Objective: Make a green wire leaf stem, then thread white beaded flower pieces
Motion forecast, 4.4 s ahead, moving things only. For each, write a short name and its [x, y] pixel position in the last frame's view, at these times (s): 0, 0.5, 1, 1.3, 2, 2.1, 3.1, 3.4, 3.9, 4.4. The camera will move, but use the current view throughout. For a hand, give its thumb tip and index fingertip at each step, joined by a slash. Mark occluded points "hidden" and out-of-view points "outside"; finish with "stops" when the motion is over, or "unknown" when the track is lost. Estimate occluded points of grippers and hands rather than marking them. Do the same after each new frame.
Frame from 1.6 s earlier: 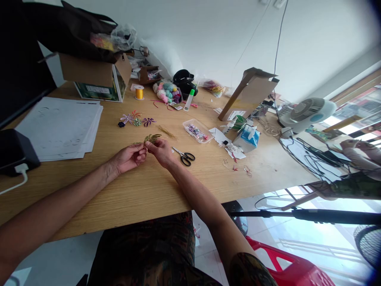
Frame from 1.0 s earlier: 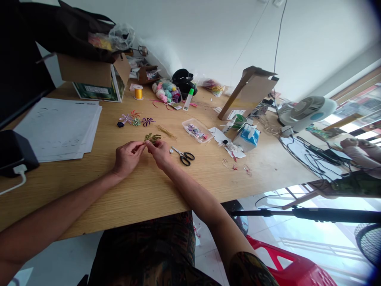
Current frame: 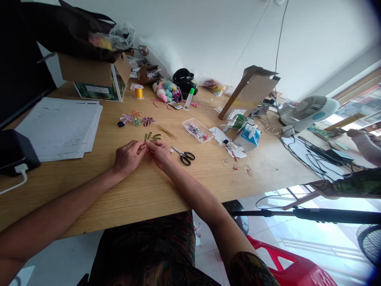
green wire leaf stem: [152, 138] [151, 139] [145, 136] [145, 135] [124, 125] [124, 126] [139, 133] [145, 136] [156, 137] [153, 137]
left hand: [147, 149]/[145, 148] [147, 147]/[147, 148] [146, 143]/[144, 145] [144, 142]/[141, 143] [128, 131]/[126, 133] [129, 131]/[126, 134] [144, 142]/[142, 142] [147, 145]/[146, 145] [145, 147]/[143, 143] [146, 145]/[142, 143]
right hand: [145, 140]/[149, 145] [144, 140]/[148, 146] [144, 140]/[146, 144] [144, 140]/[144, 144] [140, 140]/[139, 140] [137, 142]/[137, 142] [146, 137]/[147, 138] [143, 138]/[146, 144] [150, 135]/[154, 142] [146, 138]/[150, 144]

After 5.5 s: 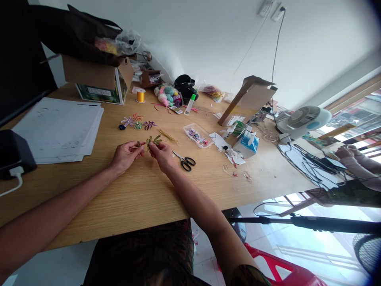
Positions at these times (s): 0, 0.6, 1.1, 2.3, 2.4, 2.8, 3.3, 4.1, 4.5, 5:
left hand: [147, 149]/[145, 143] [146, 146]/[144, 146] [147, 148]/[141, 147] [149, 151]/[148, 148] [147, 148]/[147, 147] [148, 148]/[147, 151] [148, 149]/[144, 145] [148, 151]/[147, 143] [150, 152]/[147, 143] [150, 155]/[150, 150]
right hand: [147, 140]/[152, 149] [147, 141]/[151, 149] [146, 143]/[150, 150] [145, 145]/[147, 150] [145, 144]/[148, 149] [147, 145]/[148, 150] [143, 146]/[145, 150] [143, 146]/[147, 151] [142, 148]/[148, 152] [148, 143]/[153, 150]

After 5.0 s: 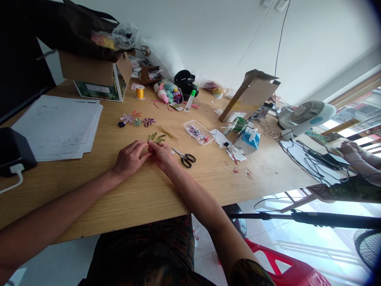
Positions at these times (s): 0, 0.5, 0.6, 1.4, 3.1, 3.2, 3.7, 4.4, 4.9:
green wire leaf stem: [155, 139] [155, 139] [155, 139] [154, 140] [153, 140] [153, 140] [145, 137] [148, 139] [146, 142]

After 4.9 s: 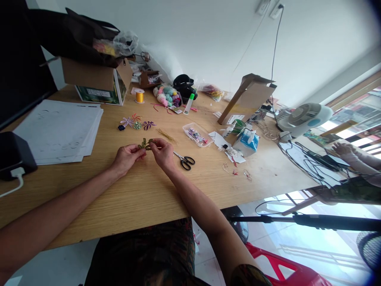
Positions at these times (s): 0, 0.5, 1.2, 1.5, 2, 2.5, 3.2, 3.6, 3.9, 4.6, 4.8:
green wire leaf stem: [145, 145] [145, 146] [146, 145] [145, 143] [145, 142] [143, 142] [147, 143] [147, 143] [141, 138] [144, 144] [143, 146]
left hand: [149, 151]/[145, 152] [150, 151]/[145, 154] [150, 152]/[146, 155] [148, 151]/[147, 150] [147, 148]/[144, 151] [146, 147]/[144, 150] [142, 148]/[143, 147] [141, 147]/[142, 146] stops
right hand: [150, 143]/[148, 143] [149, 144]/[148, 145] [147, 145]/[147, 142] [148, 146]/[148, 141] [144, 145]/[147, 138] [144, 146]/[143, 148] [152, 142]/[152, 137] [152, 143]/[150, 140] [146, 144]/[147, 142] [146, 148]/[148, 154] [146, 150]/[148, 155]

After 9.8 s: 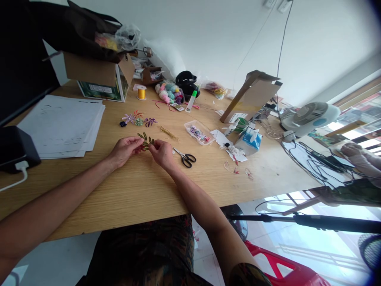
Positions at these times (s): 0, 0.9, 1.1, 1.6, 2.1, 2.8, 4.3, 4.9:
green wire leaf stem: [146, 142] [144, 142] [142, 140] [143, 139] [144, 136] [145, 134] [148, 140] [153, 140]
left hand: [146, 141]/[146, 142] [147, 142]/[145, 143] [146, 142]/[144, 142] [146, 143]/[144, 145] [148, 144]/[147, 145] [149, 144]/[147, 146] [146, 147]/[145, 150] [151, 148]/[148, 150]
right hand: [149, 145]/[153, 152] [146, 144]/[148, 151] [146, 144]/[146, 148] [148, 143]/[148, 147] [149, 142]/[146, 146] [149, 141]/[148, 145] [147, 147]/[147, 147] [149, 144]/[149, 148]

